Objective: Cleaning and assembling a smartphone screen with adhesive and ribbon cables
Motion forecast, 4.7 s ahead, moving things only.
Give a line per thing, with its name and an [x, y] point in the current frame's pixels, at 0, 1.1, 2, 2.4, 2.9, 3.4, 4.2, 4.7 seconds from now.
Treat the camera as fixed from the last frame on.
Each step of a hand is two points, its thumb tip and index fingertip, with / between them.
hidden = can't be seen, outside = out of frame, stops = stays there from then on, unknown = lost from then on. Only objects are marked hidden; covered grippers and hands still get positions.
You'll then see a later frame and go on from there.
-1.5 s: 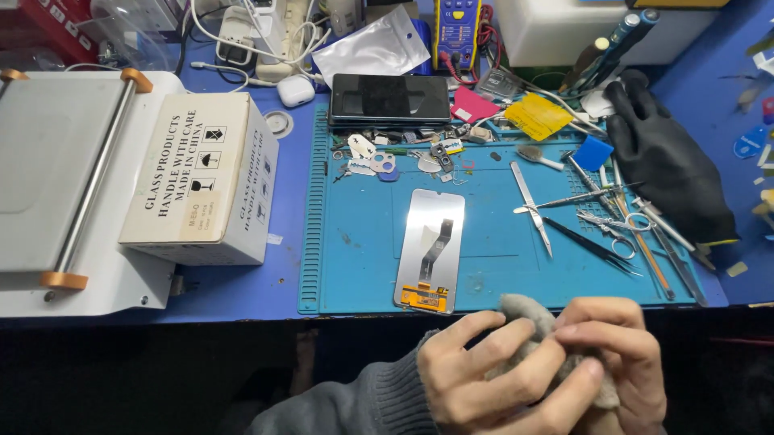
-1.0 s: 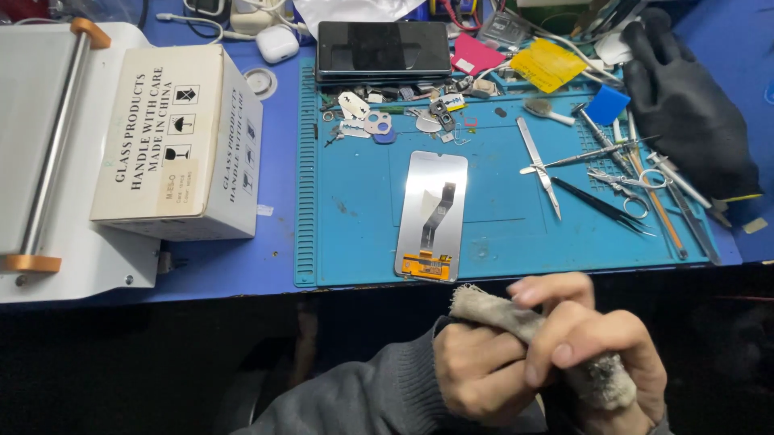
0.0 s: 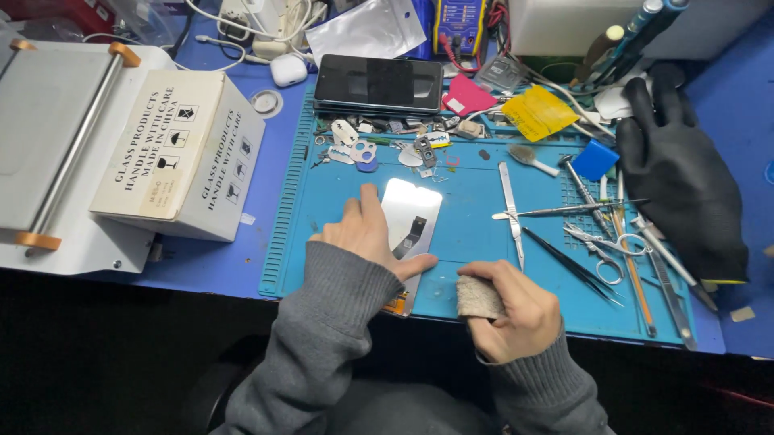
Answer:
smartphone screen with ribbon cable: [403, 245] [380, 206] [382, 205] [377, 206] [377, 207] [365, 204] [367, 203] [378, 208]
beige cleaning cloth: [480, 298] [459, 293] [461, 302] [456, 294] [462, 290] [446, 287] [445, 285] [455, 297]
left hand: [436, 259]/[369, 199] [399, 207]/[391, 176] [406, 207]/[388, 178] [399, 204]/[382, 175] [400, 204]/[385, 177] [389, 201]/[366, 168] [391, 201]/[369, 176] [395, 204]/[383, 175]
right hand: [478, 297]/[463, 273] [446, 266]/[445, 267] [434, 294]/[444, 283] [431, 286]/[441, 276] [465, 287]/[450, 266] [424, 269]/[444, 279] [426, 266]/[449, 280] [431, 281]/[442, 274]

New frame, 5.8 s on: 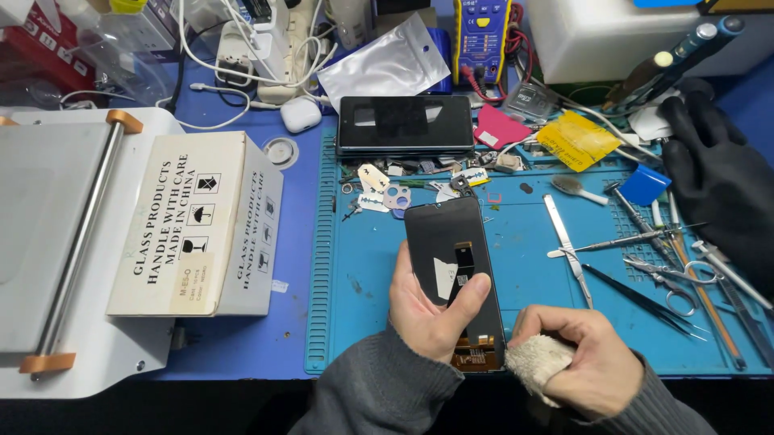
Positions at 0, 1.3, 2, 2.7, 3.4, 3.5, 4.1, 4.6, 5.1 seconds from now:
beige cleaning cloth: [538, 362] [529, 352] [527, 338] [532, 344] [532, 345] [530, 323] [527, 327] [534, 333] [535, 324]
left hand: [482, 280]/[414, 230] [467, 270]/[423, 217] [477, 276]/[429, 222] [478, 279]/[446, 230] [476, 274]/[442, 226] [485, 283]/[451, 234] [480, 285]/[449, 232] [488, 290]/[459, 236] [491, 289]/[460, 236]
right hand: [505, 362]/[519, 362] [498, 353]/[511, 348] [500, 338]/[514, 336] [501, 334]/[518, 340] [500, 340]/[515, 340] [496, 309]/[512, 308] [492, 315]/[513, 320] [504, 330]/[519, 329] [507, 321]/[520, 321]

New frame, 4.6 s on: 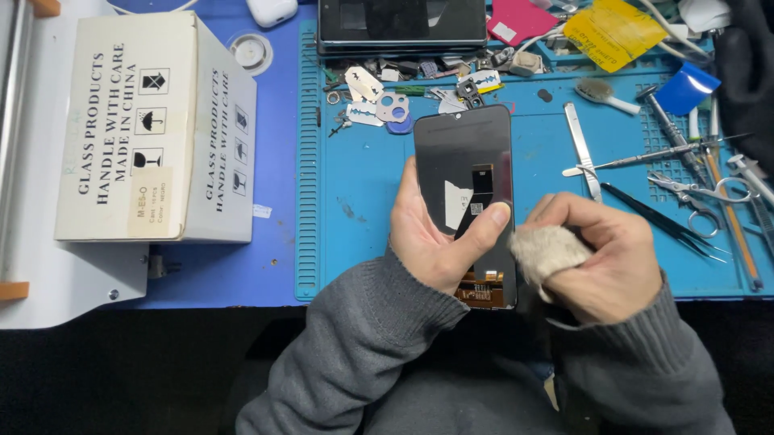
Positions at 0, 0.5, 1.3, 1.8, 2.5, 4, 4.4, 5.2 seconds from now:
smartphone screen with ribbon cable: [466, 209] [468, 209] [475, 219] [474, 218] [470, 219] [474, 214] [475, 217] [478, 223]
beige cleaning cloth: [545, 254] [548, 245] [548, 242] [549, 241] [547, 245] [550, 236] [549, 217] [551, 226]
left hand: [501, 205]/[468, 144] [505, 204]/[470, 143] [505, 204]/[473, 153] [512, 208]/[474, 139] [506, 211]/[478, 143] [510, 208]/[478, 140] [510, 214]/[482, 144] [513, 222]/[487, 152]
right hand: [512, 252]/[530, 250] [516, 242]/[532, 241] [528, 245]/[525, 240] [531, 242]/[528, 241] [513, 239]/[534, 246] [519, 237]/[541, 237] [521, 210]/[539, 216] [521, 219]/[541, 224]

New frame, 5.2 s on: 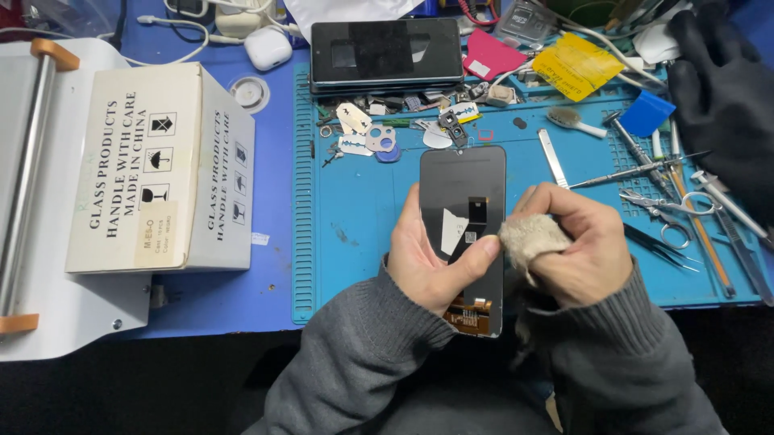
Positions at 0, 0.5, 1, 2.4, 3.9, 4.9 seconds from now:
beige cleaning cloth: [531, 242] [530, 240] [532, 250] [533, 245] [523, 259] [532, 230]
left hand: [492, 239]/[467, 176] [490, 233]/[461, 172] [492, 235]/[460, 170] [493, 233]/[464, 184] [480, 222]/[445, 180] [495, 228]/[465, 186]
right hand: [503, 236]/[522, 241] [505, 233]/[518, 237] [516, 255]/[519, 251] [525, 258]/[518, 254] [511, 269]/[508, 264] [515, 230]/[517, 230]

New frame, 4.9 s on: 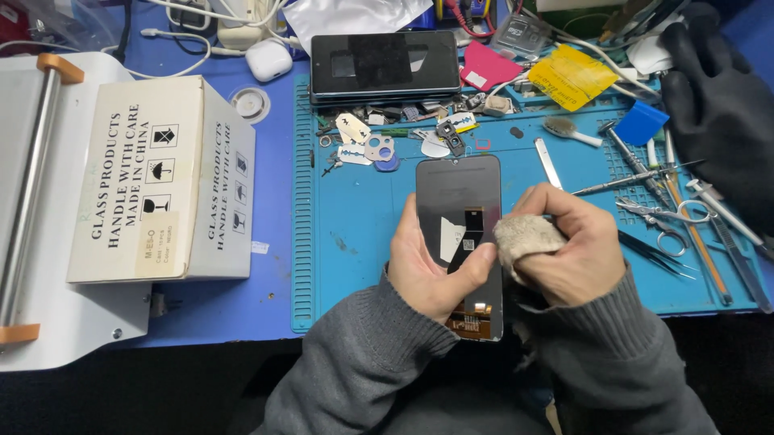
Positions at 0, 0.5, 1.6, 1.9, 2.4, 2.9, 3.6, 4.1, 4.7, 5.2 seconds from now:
smartphone screen with ribbon cable: [461, 248] [461, 250] [449, 232] [450, 234] [465, 247] [468, 250] [464, 239] [478, 277] [461, 278] [459, 278]
beige cleaning cloth: [527, 240] [527, 234] [529, 268] [527, 258] [536, 227] [538, 227] [529, 256] [539, 282] [532, 273] [531, 256]
left hand: [491, 239]/[461, 198] [491, 239]/[462, 195] [472, 222]/[439, 183] [475, 227]/[442, 184] [493, 243]/[466, 190] [496, 247]/[469, 194] [485, 241]/[421, 185] [469, 221]/[461, 208] [456, 211]/[442, 192] [457, 215]/[452, 195]
right hand: [511, 240]/[513, 240] [515, 234]/[515, 235] [495, 262]/[508, 261] [500, 273]/[510, 254] [528, 228]/[531, 227] [546, 237]/[533, 230] [516, 252]/[508, 238] [513, 281]/[521, 282] [502, 266]/[507, 256] [545, 270]/[508, 230]

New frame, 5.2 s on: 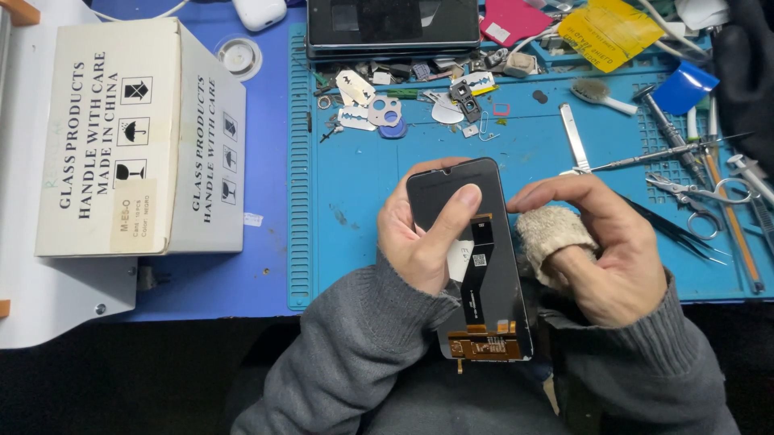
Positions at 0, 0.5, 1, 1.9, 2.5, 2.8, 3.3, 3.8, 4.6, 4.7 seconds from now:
smartphone screen with ribbon cable: [470, 261] [472, 261] [470, 268] [466, 269] [467, 272] [463, 267] [473, 275] [467, 277] [471, 283] [475, 286]
beige cleaning cloth: [551, 238] [555, 256] [546, 254] [539, 240] [545, 254] [543, 263] [551, 254] [546, 247] [547, 243] [552, 224]
left hand: [473, 191]/[467, 167] [478, 193]/[470, 171] [475, 186]/[466, 201] [473, 187]/[465, 208] [473, 190]/[464, 203] [465, 183]/[455, 204] [482, 191]/[468, 213] [479, 193]/[463, 218] [485, 198]/[465, 223] [492, 203]/[478, 220]
right hand: [566, 253]/[528, 208] [554, 262]/[525, 246] [538, 264]/[525, 253] [534, 247]/[526, 241] [532, 264]/[538, 260] [530, 273]/[532, 272] [540, 260]/[543, 262] [538, 256]/[539, 257] [543, 252]/[541, 252] [544, 229]/[541, 226]

